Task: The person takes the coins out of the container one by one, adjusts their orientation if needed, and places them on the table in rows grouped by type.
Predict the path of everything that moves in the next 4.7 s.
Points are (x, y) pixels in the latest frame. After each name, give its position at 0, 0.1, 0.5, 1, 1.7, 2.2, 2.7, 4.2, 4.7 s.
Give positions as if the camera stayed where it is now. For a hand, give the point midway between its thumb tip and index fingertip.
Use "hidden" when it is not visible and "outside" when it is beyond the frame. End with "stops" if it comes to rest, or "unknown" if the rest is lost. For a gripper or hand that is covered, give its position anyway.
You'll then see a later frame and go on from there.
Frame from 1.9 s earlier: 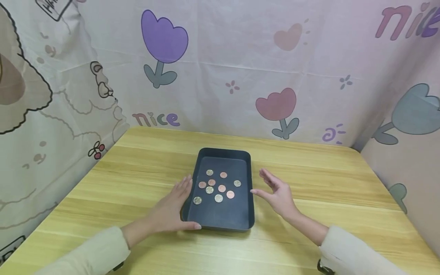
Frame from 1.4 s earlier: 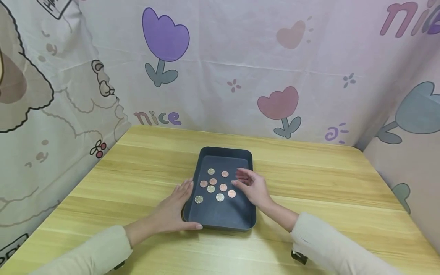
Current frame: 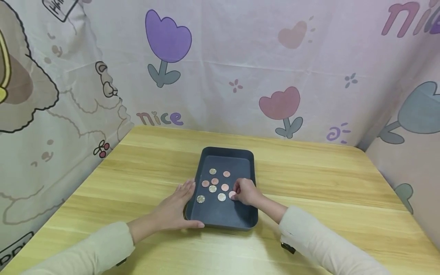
copper coin: (232, 196) (233, 195) (232, 192) (247, 183) (275, 190) stops
right hand: (229, 197) (228, 197) (229, 192) (246, 184) (274, 191) (277, 194) (276, 192) (216, 196) (217, 198)

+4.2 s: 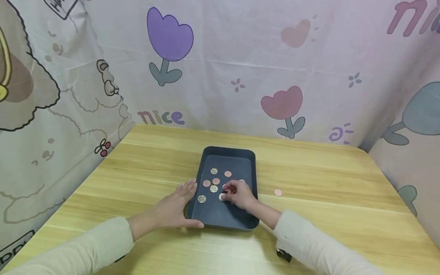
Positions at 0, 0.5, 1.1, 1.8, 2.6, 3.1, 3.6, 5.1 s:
gold coin: (223, 197) (223, 197) (222, 195) (225, 187) (270, 194) (280, 205) (279, 207) hidden
right hand: (217, 196) (218, 199) (219, 196) (224, 188) (269, 195) (282, 208) (281, 207) (222, 181)

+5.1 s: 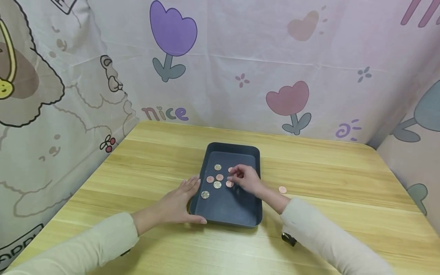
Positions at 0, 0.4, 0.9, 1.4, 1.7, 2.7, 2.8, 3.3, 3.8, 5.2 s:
copper coin: (230, 184) (230, 184) (230, 186) (231, 186) (232, 186) (267, 179) (270, 181) (289, 188) (294, 192) hidden
right hand: (226, 178) (225, 184) (226, 187) (227, 188) (230, 185) (267, 181) (270, 183) (289, 191) (295, 195) (253, 173)

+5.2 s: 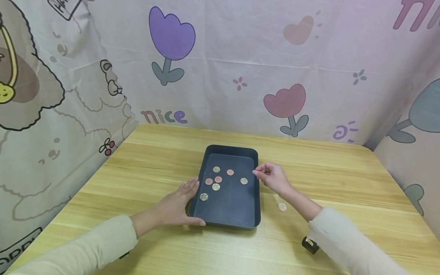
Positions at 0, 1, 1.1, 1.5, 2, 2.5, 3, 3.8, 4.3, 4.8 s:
gold coin: (244, 181) (243, 181) (243, 181) (241, 183) (238, 185) (235, 187) (228, 191) (223, 194) stops
right hand: (252, 175) (240, 181) stops

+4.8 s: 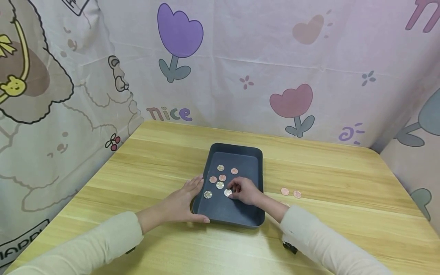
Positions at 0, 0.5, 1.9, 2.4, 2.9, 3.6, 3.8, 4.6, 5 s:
gold coin: (228, 192) (229, 193) (272, 187) (290, 198) (302, 209) (301, 209) (301, 210) hidden hidden
right hand: (224, 195) (225, 195) (270, 188) (289, 200) (302, 212) (302, 211) (302, 210) (255, 183) (230, 183)

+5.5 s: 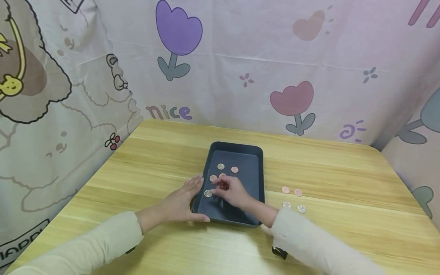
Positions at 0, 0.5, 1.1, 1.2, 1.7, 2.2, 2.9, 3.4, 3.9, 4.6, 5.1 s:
gold coin: (208, 193) (208, 194) (209, 194) (208, 194) (209, 195) (214, 194) (238, 184) (268, 185) (295, 192) (321, 211) (319, 212)
right hand: (207, 190) (201, 193) (203, 194) (203, 195) (204, 197) (212, 193) (237, 186) (268, 187) (295, 194) (322, 214) (321, 216)

